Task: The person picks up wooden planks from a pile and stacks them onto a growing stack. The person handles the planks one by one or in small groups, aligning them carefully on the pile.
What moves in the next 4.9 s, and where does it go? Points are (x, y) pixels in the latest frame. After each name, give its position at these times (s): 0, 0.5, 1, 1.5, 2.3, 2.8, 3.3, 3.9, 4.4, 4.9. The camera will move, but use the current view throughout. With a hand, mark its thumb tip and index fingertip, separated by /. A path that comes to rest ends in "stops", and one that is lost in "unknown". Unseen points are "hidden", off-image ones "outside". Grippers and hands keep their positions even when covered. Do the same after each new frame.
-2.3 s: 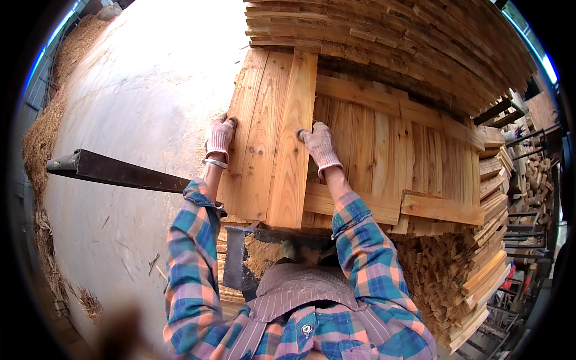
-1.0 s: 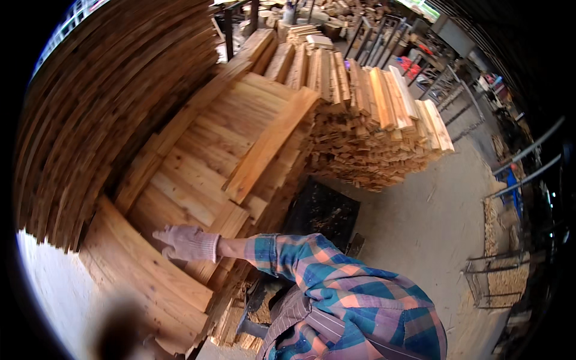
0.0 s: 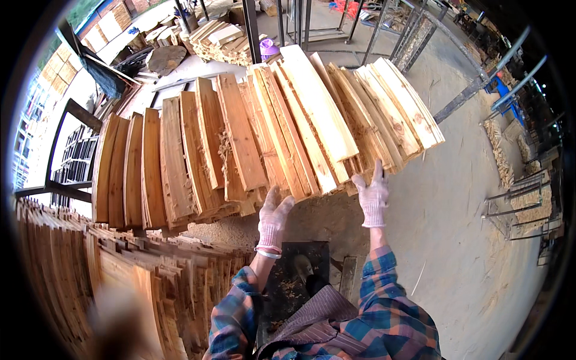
pale cream wooden plank: (320, 101) (331, 109) (362, 110) (335, 117) stops
bundle of reddish wooden planks: (288, 130) (288, 130) (309, 123) (301, 121) (281, 139) (296, 207) (240, 272) outside outside outside
left hand: (289, 198)/(276, 189) (301, 180)/(285, 180) (299, 184)/(285, 184) (303, 184)/(279, 183) (301, 203)/(288, 195) (292, 245)/(290, 228) (253, 295)/(224, 265) outside outside outside
right hand: (348, 176)/(376, 159) (349, 173)/(363, 152) (395, 163)/(380, 164) (351, 171)/(365, 166) (323, 197)/(331, 179) (332, 207)/(318, 204) (277, 254)/(260, 246) (120, 339)/(121, 332) (126, 336)/(127, 321) (135, 336)/(139, 332)

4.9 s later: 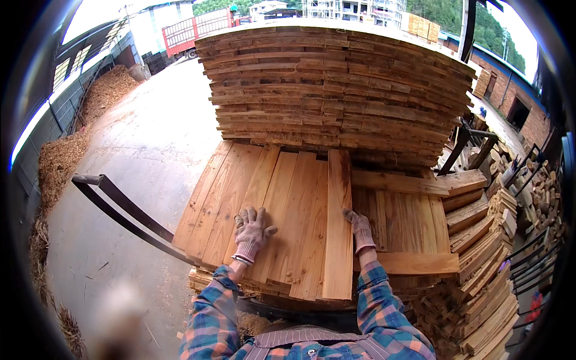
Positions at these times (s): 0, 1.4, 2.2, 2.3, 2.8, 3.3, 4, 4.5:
bundle of reddish wooden planks: (311, 220) (350, 230) (345, 228) (335, 224) (331, 221) (331, 221) (342, 215) (342, 215)
left hand: (275, 229)/(262, 210) (349, 234)/(339, 212) (340, 230)/(329, 211) (338, 229)/(326, 211) (286, 278)/(268, 262) (249, 269)/(227, 254) (210, 257)/(199, 245) (320, 306)/(317, 297)
right hand: (347, 212)/(344, 215) (393, 220)/(411, 202) (396, 211)/(400, 201) (393, 216)/(398, 203) (317, 298)/(316, 277) (313, 298)/(319, 275) (363, 275)/(375, 257) (356, 274)/(370, 258)

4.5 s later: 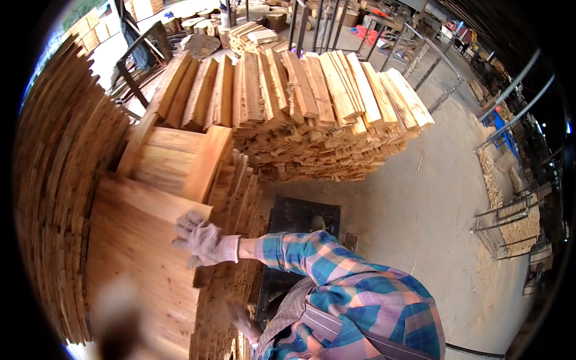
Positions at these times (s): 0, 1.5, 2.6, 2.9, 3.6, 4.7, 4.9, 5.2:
bundle of tan wooden planks: (328, 87) (334, 85) (334, 80) (335, 91) (333, 128) (169, 155) (163, 173) (143, 175)
whitish plank with yellow end: hidden hidden hidden hidden hidden (187, 135) (185, 137) (165, 147)
brown wooden plank: hidden hidden hidden hidden hidden (155, 207) (155, 240) (155, 232)
left hand: (234, 295)/(225, 291) (321, 130)/(320, 133) (329, 114)/(328, 117) (329, 137)/(327, 143) (340, 149)/(336, 154) (150, 205)/(151, 207) (146, 249)/(147, 245) (148, 239)/(150, 239)
right hand: (192, 264)/(180, 240) (341, 109)/(349, 107) (345, 108)/(350, 112) (348, 129)/(344, 139) (349, 143)/(341, 151) (171, 122)/(172, 124) (168, 124)/(169, 128) (149, 135)/(150, 137)

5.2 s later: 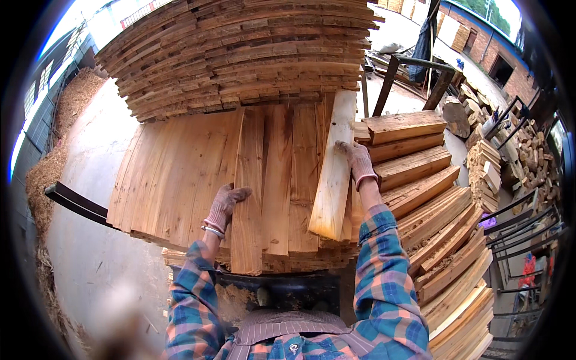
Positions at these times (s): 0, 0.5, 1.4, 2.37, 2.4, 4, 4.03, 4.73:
whitish plank with yellow end: (335, 166) (352, 170) (399, 229) (225, 206) (214, 209) (157, 138) stops
brown wooden plank: (248, 191) (243, 193) (246, 198) (185, 253) (183, 259) (98, 213) (98, 213) (137, 222)
narrow grained wooden plank: hidden hidden hidden hidden hidden (133, 216) (131, 215) (249, 174)
left hand: (238, 188)/(240, 187) (241, 188)/(243, 189) (260, 179)/(235, 163) (171, 253)/(172, 246) (168, 258)/(172, 252) (109, 211)/(124, 202) (110, 209)/(125, 202) (166, 243)/(162, 207)
right hand: (337, 144)/(337, 143) (361, 151)/(357, 149) (411, 228)/(393, 216) (227, 241)/(232, 183) (214, 239)/(214, 183) (119, 216)/(130, 195) (123, 228)/(131, 199) (293, 212)/(280, 180)

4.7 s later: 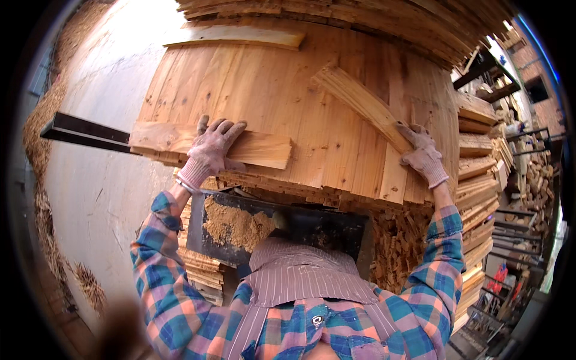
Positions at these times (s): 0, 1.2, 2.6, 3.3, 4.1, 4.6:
brown wooden plank: (212, 144) (183, 144) hidden hidden (212, 142) (212, 142)
narrow grained wooden plank: (364, 106) (154, 74) hidden hidden hidden (158, 77)
long yellowish wooden plank: hidden hidden hidden (445, 273) (430, 273) (441, 168)
long tan wooden plank: hidden hidden hidden hidden (429, 265) (430, 172)
left hand: (238, 171)/(240, 123) (163, 103)/(147, 83) (299, 128)/(311, 97) (432, 281)/(436, 264) (387, 293)/(392, 275) (423, 242)/(412, 217)
right hand: (406, 160)/(400, 126) (270, 174)/(256, 146) (331, 233)/(341, 207) (427, 286)/(424, 281) (415, 276)/(416, 271) (435, 212)/(458, 164)

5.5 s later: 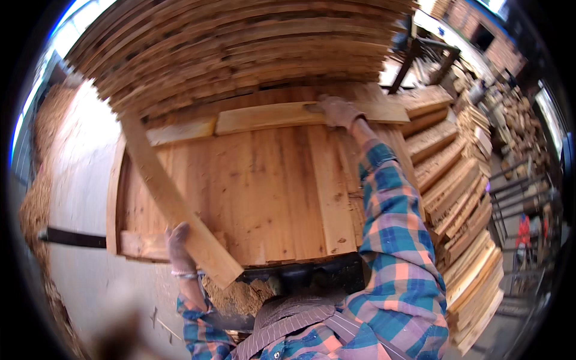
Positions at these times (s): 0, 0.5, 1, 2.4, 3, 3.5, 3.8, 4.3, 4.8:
long tan wooden plank: (176, 202) (180, 201) (251, 207) (332, 199) hidden hidden hidden hidden hidden
left hand: (186, 225)/(189, 217) (183, 222)/(186, 215) (284, 236)/(278, 228) (209, 229)/(204, 211) (426, 309)/(429, 294) (458, 307)/(455, 297) (461, 308)/(458, 302) (454, 313)/(455, 301) (467, 297)/(463, 290)
right hand: (338, 122)/(314, 107) (324, 117)/(308, 105) (224, 208)/(233, 155) (333, 205)/(322, 184) (441, 328)/(443, 328) (455, 328)/(448, 329) (459, 325)/(453, 328) (446, 329)/(444, 327) (462, 319)/(453, 318)

